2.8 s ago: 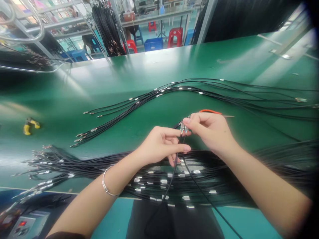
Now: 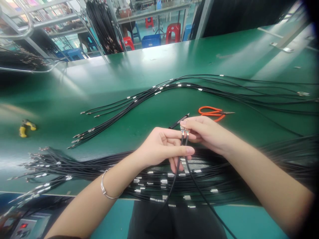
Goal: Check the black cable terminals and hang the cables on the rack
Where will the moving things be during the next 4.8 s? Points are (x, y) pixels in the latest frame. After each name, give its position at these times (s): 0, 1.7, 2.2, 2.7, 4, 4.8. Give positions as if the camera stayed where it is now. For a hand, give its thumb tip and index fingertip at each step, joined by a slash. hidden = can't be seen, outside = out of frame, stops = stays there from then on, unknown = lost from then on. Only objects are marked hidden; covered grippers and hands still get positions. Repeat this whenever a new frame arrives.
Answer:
black cable with metal terminals: hidden (209, 90) (266, 44) (171, 154) (174, 161) (177, 174)
left hand: (197, 153)/(199, 136) (171, 114)/(169, 122) (121, 98)/(130, 99) (178, 126)/(179, 125) (175, 116)/(164, 119) (194, 140)/(180, 138)
right hand: (178, 123)/(194, 135) (209, 89)/(208, 91) unknown

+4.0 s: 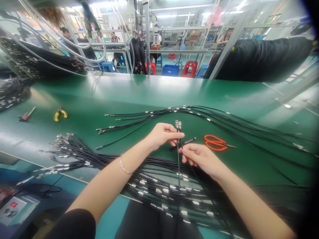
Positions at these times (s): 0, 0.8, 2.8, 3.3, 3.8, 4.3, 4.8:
black cable with metal terminals: (179, 173) (180, 184) hidden hidden hidden hidden hidden
black cable with metal terminals: hidden hidden hidden hidden hidden (223, 124) (276, 86)
left hand: (187, 135)/(177, 136) (199, 158)/(187, 154) unknown
right hand: (180, 149)/(179, 155) (198, 136)/(196, 146) unknown

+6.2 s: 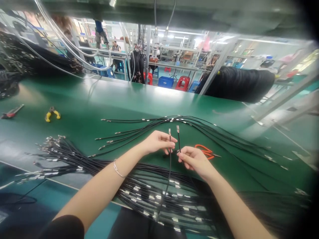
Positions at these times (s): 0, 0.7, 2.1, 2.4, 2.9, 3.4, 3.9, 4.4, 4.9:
black cable with metal terminals: (169, 174) (168, 178) (173, 191) (174, 192) (175, 193) stops
left hand: (177, 147)/(177, 143) (177, 145)/(180, 145) (191, 170)/(192, 171) (191, 171)/(194, 171) (192, 173)/(196, 173) (192, 175)/(198, 174) (193, 175)/(198, 174) (192, 173)/(198, 168) (193, 174)/(199, 168)
right hand: (177, 154)/(181, 158) (174, 156)/(174, 162) (182, 148)/(192, 160) (182, 149)/(190, 162) stops

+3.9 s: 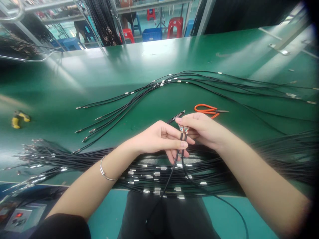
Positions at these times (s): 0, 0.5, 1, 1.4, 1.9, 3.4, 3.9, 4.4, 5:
black cable with metal terminals: (172, 171) (173, 170) (173, 170) (172, 169) (169, 169) (160, 148) hidden hidden hidden
black cable with metal terminals: hidden hidden hidden hidden hidden hidden hidden (232, 72) (214, 92)
left hand: (190, 147)/(198, 142) (189, 145)/(198, 134) (190, 146)/(199, 135) (190, 146)/(198, 137) (188, 144)/(196, 134) (32, 151)/(19, 167) (153, 106)/(152, 112) (141, 95)/(143, 102) (130, 93)/(126, 94)
right hand: (175, 120)/(189, 132) (174, 120)/(190, 131) (174, 119)/(189, 132) (176, 116)/(191, 131) (179, 114)/(192, 130) unknown

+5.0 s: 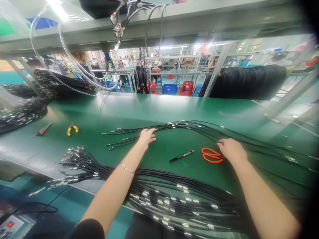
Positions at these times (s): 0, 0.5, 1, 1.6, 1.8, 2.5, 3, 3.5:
black cable with metal terminals: (218, 141) (229, 113) (171, 178) (168, 177) (169, 178) (169, 178) (171, 181) (174, 184)
left hand: (154, 128)/(150, 128) (147, 125)/(151, 128) (177, 157)/(179, 161) (176, 149)/(176, 146) (177, 146)/(177, 145) (178, 146)/(178, 145) (184, 155)/(182, 155) (188, 164)/(187, 165)

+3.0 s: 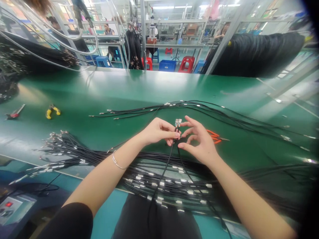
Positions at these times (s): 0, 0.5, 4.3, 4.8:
left hand: (182, 138)/(179, 138) (187, 148)/(185, 148) unknown

